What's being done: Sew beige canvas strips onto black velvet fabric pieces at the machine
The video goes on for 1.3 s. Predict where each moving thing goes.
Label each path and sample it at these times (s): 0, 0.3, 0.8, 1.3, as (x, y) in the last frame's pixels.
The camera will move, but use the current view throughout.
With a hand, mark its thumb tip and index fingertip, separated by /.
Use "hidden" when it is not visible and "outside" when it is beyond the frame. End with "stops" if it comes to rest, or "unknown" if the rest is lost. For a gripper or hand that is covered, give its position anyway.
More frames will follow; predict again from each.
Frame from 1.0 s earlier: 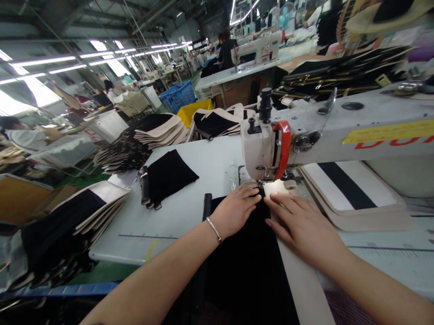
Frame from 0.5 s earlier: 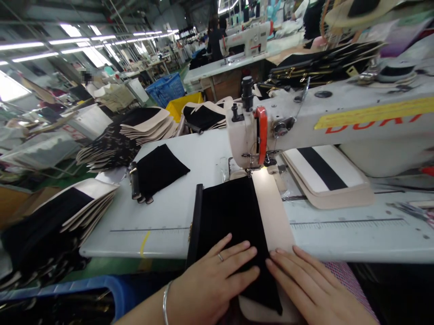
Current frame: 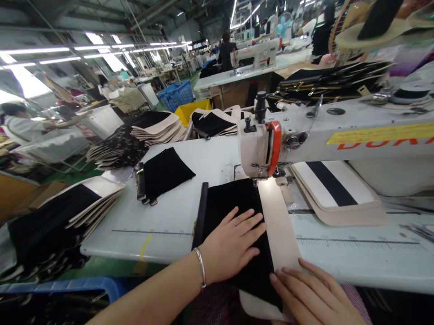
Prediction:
black velvet piece with zipper: (232, 226) (230, 210) (229, 199) (227, 178)
beige canvas strip: (279, 230) (277, 214) (273, 204) (271, 194)
left hand: (261, 252)/(269, 228) (262, 265)/(269, 246) (256, 255)/(266, 249) (252, 219)/(262, 216)
right hand: (284, 308)/(272, 284) (280, 280)/(269, 260) (286, 262)/(271, 246) (274, 234)/(266, 221)

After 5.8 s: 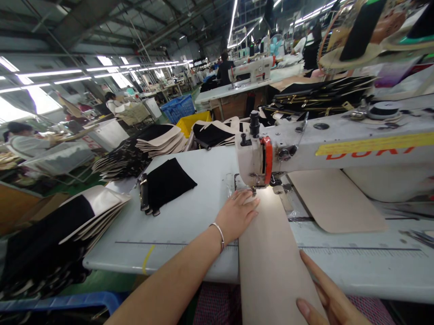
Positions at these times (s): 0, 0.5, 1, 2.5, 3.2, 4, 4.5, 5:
black velvet piece with zipper: (167, 182) (162, 180) (159, 173) (238, 253) (239, 254) (236, 244) (230, 214) (229, 195)
beige canvas strip: (273, 257) (268, 254) (269, 255) (287, 266) (290, 270) (284, 245) (273, 219) (269, 204)
left hand: (259, 214)/(261, 202) (186, 190)/(187, 181) (172, 194)/(179, 185) (251, 201)/(255, 200) (250, 218)/(257, 209) (265, 295)/(277, 266) (263, 264)/(271, 251) (257, 246)/(266, 241)

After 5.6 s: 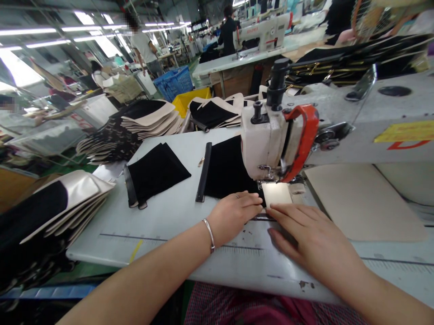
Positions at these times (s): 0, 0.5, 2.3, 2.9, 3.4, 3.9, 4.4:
black velvet piece with zipper: (227, 170) (224, 158) (31, 213) (12, 225) stops
beige canvas strip: (277, 192) (272, 187) (77, 187) stops
beige canvas strip: (363, 202) (363, 202) (351, 195) outside (294, 295) (279, 272) (273, 267)
left hand: (253, 212)/(265, 211) (251, 195)/(261, 192) (26, 233)/outside (273, 263)/(285, 233) (264, 231)/(276, 219) (255, 213)/(267, 204) (175, 183)/(174, 173)
right hand: (276, 231)/(269, 212) (270, 210)/(264, 191) (323, 220)/(326, 193) unknown

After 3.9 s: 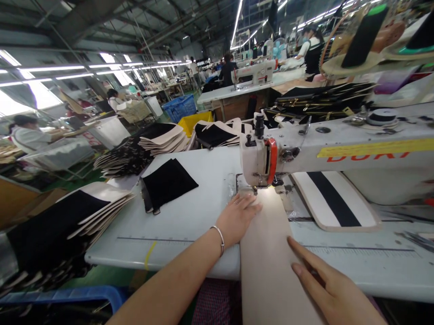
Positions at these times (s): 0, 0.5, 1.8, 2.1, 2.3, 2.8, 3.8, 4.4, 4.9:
black velvet piece with zipper: (166, 182) (165, 181) (222, 232) (236, 263) (236, 261) (240, 261) (239, 258) (236, 237) (236, 239)
beige canvas strip: (273, 257) (268, 254) (278, 262) (288, 268) (289, 265) (286, 258) (287, 257) (281, 233) (284, 240)
left hand: (254, 215)/(263, 208) (184, 192)/(184, 184) (229, 187)/(226, 185) (244, 202)/(249, 199) (250, 201)/(253, 200) (251, 196)/(255, 195) (255, 209)/(259, 203) (250, 315)/(270, 291) (255, 305)/(272, 281)
right hand: (297, 266)/(292, 241) (271, 226)/(266, 210) (266, 216)/(260, 203) (265, 218)/(259, 200) (263, 219)/(258, 200) (263, 220)/(260, 199) (263, 219)/(260, 200) (288, 321)/(278, 280) outside/(279, 299)

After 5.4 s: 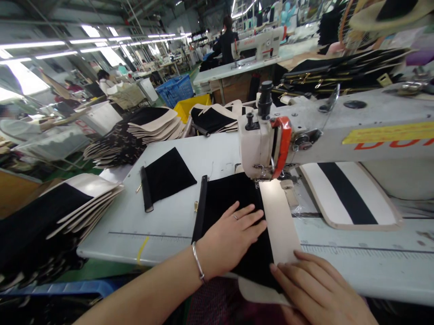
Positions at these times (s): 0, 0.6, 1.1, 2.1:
black velvet piece with zipper: (234, 221) (231, 191) (226, 172) (223, 157)
beige canvas strip: (280, 226) (276, 203) (272, 192) (270, 183)
left hand: (259, 244)/(271, 230) (254, 240)/(265, 237) (249, 208)/(259, 206) (248, 188)/(256, 189)
right hand: (288, 294)/(274, 272) (277, 251)/(266, 233) (269, 224)/(264, 208) (262, 208)/(259, 191)

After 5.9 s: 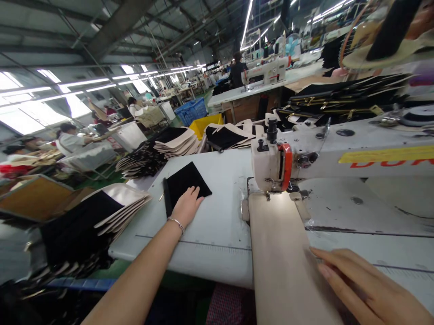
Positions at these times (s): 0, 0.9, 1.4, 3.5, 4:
black velvet piece with zipper: (184, 185) (238, 260) (253, 268) (248, 241) (245, 212)
beige canvas strip: (286, 257) (298, 273) (306, 280) (297, 245) (289, 222)
left hand: (203, 197)/(203, 186) (248, 209)/(247, 202) (262, 208)/(267, 207) (276, 267)/(286, 243) (274, 271)/(284, 265)
right hand: (326, 281)/(311, 255) (280, 222)/(273, 210) (279, 223)/(273, 208) outside/(293, 301) (295, 281)/(282, 261)

